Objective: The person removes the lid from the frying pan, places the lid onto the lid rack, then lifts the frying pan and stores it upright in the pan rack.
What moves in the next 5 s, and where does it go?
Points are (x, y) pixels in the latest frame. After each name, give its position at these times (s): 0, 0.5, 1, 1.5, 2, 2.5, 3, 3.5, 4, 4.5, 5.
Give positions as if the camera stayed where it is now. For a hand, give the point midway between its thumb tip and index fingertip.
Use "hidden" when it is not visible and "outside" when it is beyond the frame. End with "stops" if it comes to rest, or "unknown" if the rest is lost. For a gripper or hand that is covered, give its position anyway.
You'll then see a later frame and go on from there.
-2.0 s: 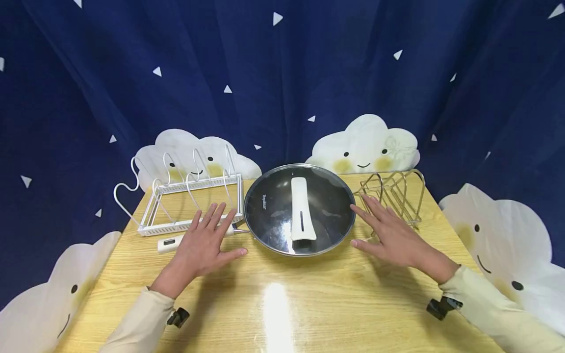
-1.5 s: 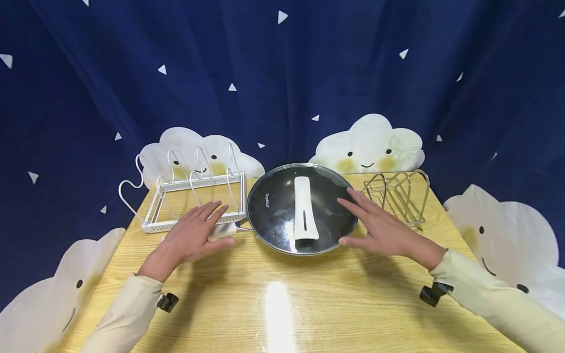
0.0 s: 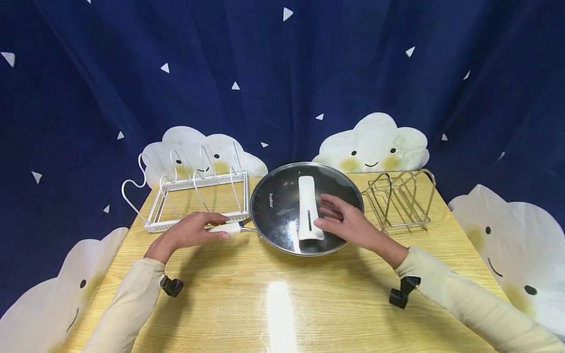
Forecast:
glass lid with white handle: (307, 207) (307, 207) (307, 207) (307, 207) (307, 207) (307, 207) (307, 207) (307, 207) (307, 206) (310, 200) (316, 189)
right hand: (321, 207) (316, 208) (312, 210) (304, 217) (298, 219) (299, 218) (299, 217) (300, 216) (300, 216) (303, 212) (309, 208)

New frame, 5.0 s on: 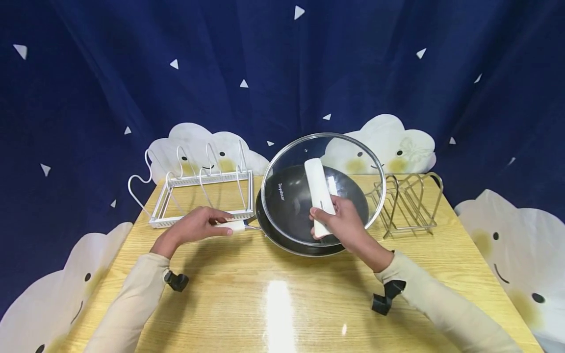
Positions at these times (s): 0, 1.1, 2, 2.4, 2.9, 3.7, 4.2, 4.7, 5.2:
glass lid with white handle: (322, 189) (360, 156) (405, 124) (428, 114) (447, 112) (453, 126) (446, 139) (438, 149) (435, 154)
left hand: (235, 225) (274, 205) (322, 194) (344, 187) (371, 182) (387, 176) (390, 176) (394, 177) (395, 176)
right hand: (314, 208) (346, 191) (384, 171) (402, 166) (421, 166) (430, 172) (428, 181) (422, 189) (422, 193)

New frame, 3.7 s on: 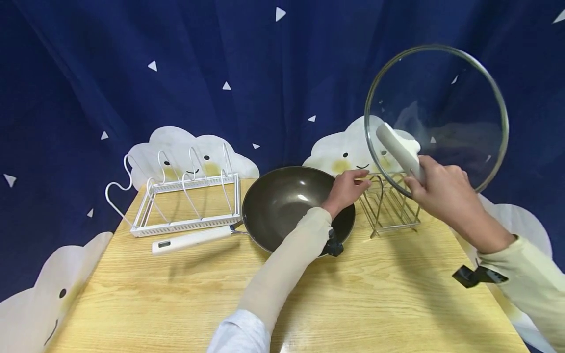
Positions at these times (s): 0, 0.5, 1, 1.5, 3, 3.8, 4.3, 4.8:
glass lid with white handle: (433, 126) (427, 139) (419, 149) (417, 153) (414, 165) (410, 166) (408, 166) (403, 167)
right hand: (413, 171) (411, 180) (406, 188) (406, 192) (404, 201) (403, 199) (399, 203) (395, 205)

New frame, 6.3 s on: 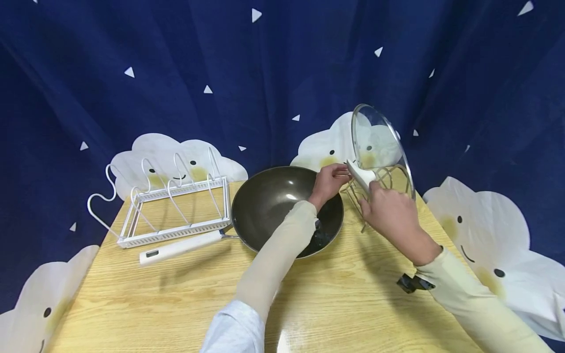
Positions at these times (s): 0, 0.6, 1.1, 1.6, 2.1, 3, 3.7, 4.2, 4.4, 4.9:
left hand: (353, 172) (330, 177) (300, 190) (256, 200) (220, 217) (205, 233) (202, 238) (200, 238) (200, 238) (202, 243)
right hand: (371, 196) (358, 181) (344, 187) (333, 199) (331, 198) (334, 197) (340, 194) stops

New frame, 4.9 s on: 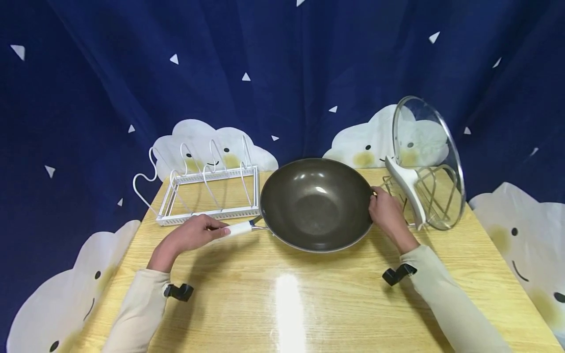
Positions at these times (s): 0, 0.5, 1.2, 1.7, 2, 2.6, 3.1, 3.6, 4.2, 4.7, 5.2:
dark frying pan with white handle: (318, 205) (317, 204) (316, 203) (315, 203) (315, 202) (315, 200) (314, 198) (314, 197) stops
left hand: (232, 230) (233, 235) (234, 241) (237, 246) (240, 251) (248, 258) (255, 262) (263, 264) (273, 269) (281, 271) (293, 276)
right hand: (375, 190) (372, 186) (370, 184) (368, 181) (365, 179) (360, 173) (356, 169) (352, 164) (346, 161) (342, 159) (336, 157)

